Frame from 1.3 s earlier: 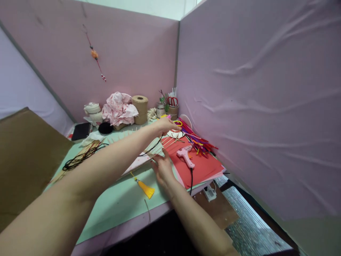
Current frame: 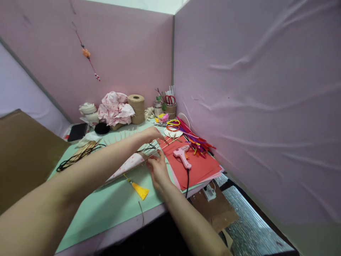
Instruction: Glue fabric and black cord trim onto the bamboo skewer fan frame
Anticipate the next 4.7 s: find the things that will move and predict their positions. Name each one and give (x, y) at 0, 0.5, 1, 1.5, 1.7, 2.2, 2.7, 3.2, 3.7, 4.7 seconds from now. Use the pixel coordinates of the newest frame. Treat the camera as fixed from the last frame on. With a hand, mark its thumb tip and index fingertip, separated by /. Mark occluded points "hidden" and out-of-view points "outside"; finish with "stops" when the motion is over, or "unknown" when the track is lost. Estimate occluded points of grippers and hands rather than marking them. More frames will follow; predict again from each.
bamboo skewer fan frame with pink dotted fabric and yellow tassel: (129, 161) (118, 167) (114, 168) (115, 168) (115, 168) (115, 168) (115, 168) (115, 168) (115, 168) (102, 162)
black cord: (80, 155) (80, 157) (80, 158) (79, 157) (81, 158) (94, 160) (103, 161) (89, 160) (89, 160) (74, 157)
left hand: (169, 141)/(161, 139) (145, 156)/(143, 157) (144, 157)/(141, 156) (146, 152)/(146, 155) (144, 154)/(145, 157) (124, 138)/(122, 139) (120, 152)/(120, 148) (138, 161)/(137, 162) (128, 175)/(131, 170) (131, 164)/(132, 154)
right hand: (149, 159)/(157, 149) (154, 160)/(160, 153) (149, 159)/(157, 156) (154, 159)/(159, 155) (172, 156)/(174, 153) (180, 159)/(183, 154) (180, 159)/(184, 153) (156, 167)/(159, 162) (146, 156)/(151, 157) (148, 169)/(154, 159)

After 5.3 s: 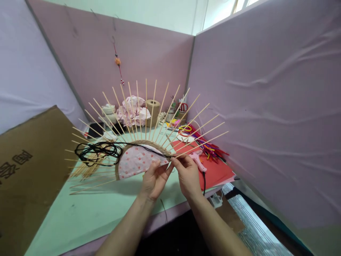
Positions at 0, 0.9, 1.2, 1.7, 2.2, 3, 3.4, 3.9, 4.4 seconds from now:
bamboo skewer fan frame with pink dotted fabric and yellow tassel: (141, 155) (142, 153) (146, 146) (146, 146) (147, 147) (143, 151) (144, 151) (145, 152) (140, 149)
black cord: (101, 152) (89, 166) (103, 153) (103, 154) (105, 152) (98, 161) (101, 161) (102, 161) (98, 158)
left hand: (161, 160)/(161, 153) (167, 152)/(165, 147) (162, 146)/(163, 145) (156, 153)/(160, 147) (158, 154)/(162, 149) (160, 153)/(165, 151) (162, 155)/(166, 156) (164, 156)/(166, 157) (157, 153)/(157, 154)
right hand: (172, 158)/(174, 157) (172, 154)/(173, 153) (170, 150)/(171, 150) (172, 153)/(173, 152) (174, 159)/(181, 152) (167, 158)/(167, 157) (167, 157)/(166, 157) (168, 160)/(165, 158) (195, 160)/(199, 155)

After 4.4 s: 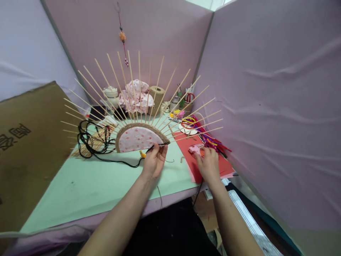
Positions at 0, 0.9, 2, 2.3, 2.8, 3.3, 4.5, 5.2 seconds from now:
pink hot glue gun: (196, 150) (200, 157) (188, 157) (188, 157) (188, 157) (189, 157) (189, 157) (198, 154)
right hand: (195, 152)/(200, 148) (198, 161)/(192, 165) (187, 162)/(180, 162) (186, 162)/(180, 163) (187, 163)/(180, 161) (188, 163)/(181, 162) (180, 153)/(181, 147) (198, 159)/(192, 162)

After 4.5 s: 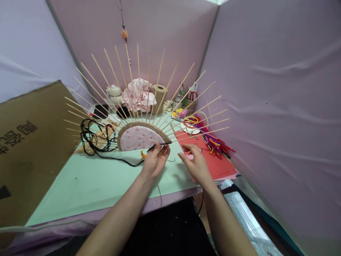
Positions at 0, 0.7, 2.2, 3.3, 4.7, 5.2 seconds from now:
bamboo skewer fan frame with pink dotted fabric and yellow tassel: (140, 134) (139, 133) (140, 134) (141, 133) (144, 140) (145, 139)
black cord: (99, 139) (98, 137) (99, 138) (101, 138) (105, 139) (108, 140)
pink hot glue gun: (190, 156) (200, 154) (189, 157) (189, 152) (204, 160) (204, 160)
left hand: (159, 141)/(160, 143) (156, 138)/(157, 141) (158, 140)/(158, 142) (159, 139)/(158, 142) (155, 152)/(160, 156) (159, 140)/(158, 150)
right hand: (181, 152)/(182, 147) (200, 159)/(193, 162) (190, 165)/(183, 166) (188, 157)/(194, 155) (184, 136)/(176, 133) (183, 139)/(176, 137)

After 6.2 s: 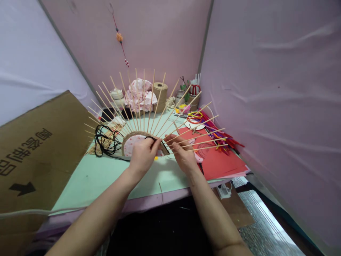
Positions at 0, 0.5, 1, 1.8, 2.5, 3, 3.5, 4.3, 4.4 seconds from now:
bamboo skewer fan frame with pink dotted fabric and yellow tassel: (140, 139) (142, 139) (142, 141) (144, 138) (148, 140) (150, 143) stops
left hand: (161, 141)/(160, 147) (159, 139)/(152, 145) (162, 165)/(157, 166) (158, 146)/(158, 138) (162, 148)/(161, 142) (165, 150)/(164, 145) stops
right hand: (173, 143)/(171, 136) (170, 146)/(172, 136) (170, 142)/(172, 133) (173, 149)/(183, 135) (177, 149)/(187, 139) (178, 146)/(186, 139) (178, 145)/(185, 140) (180, 150)/(188, 142) (181, 149)/(188, 142)

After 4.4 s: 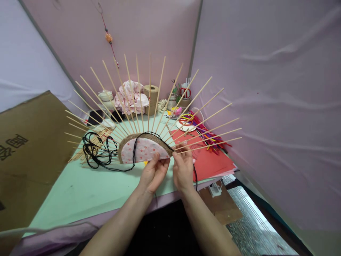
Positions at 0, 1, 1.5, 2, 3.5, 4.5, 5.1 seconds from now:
bamboo skewer fan frame with pink dotted fabric and yellow tassel: (144, 145) (130, 138) (130, 139) (132, 141) stops
black cord: (100, 151) (83, 150) (81, 150) (85, 147) stops
pink hot glue gun: (194, 161) (179, 149) (181, 158) (180, 161) (179, 162) stops
left hand: (159, 152)/(158, 147) (145, 141)/(144, 137) (145, 142)/(143, 135) (147, 143)/(147, 135) (147, 146)/(148, 139) (149, 147)/(149, 142) (150, 148)/(150, 144)
right hand: (174, 151)/(181, 144) (182, 152)/(185, 152) (185, 166)/(177, 163) (186, 169)/(175, 166) (186, 169)/(176, 166) (184, 171)/(176, 170) (184, 172)/(178, 163)

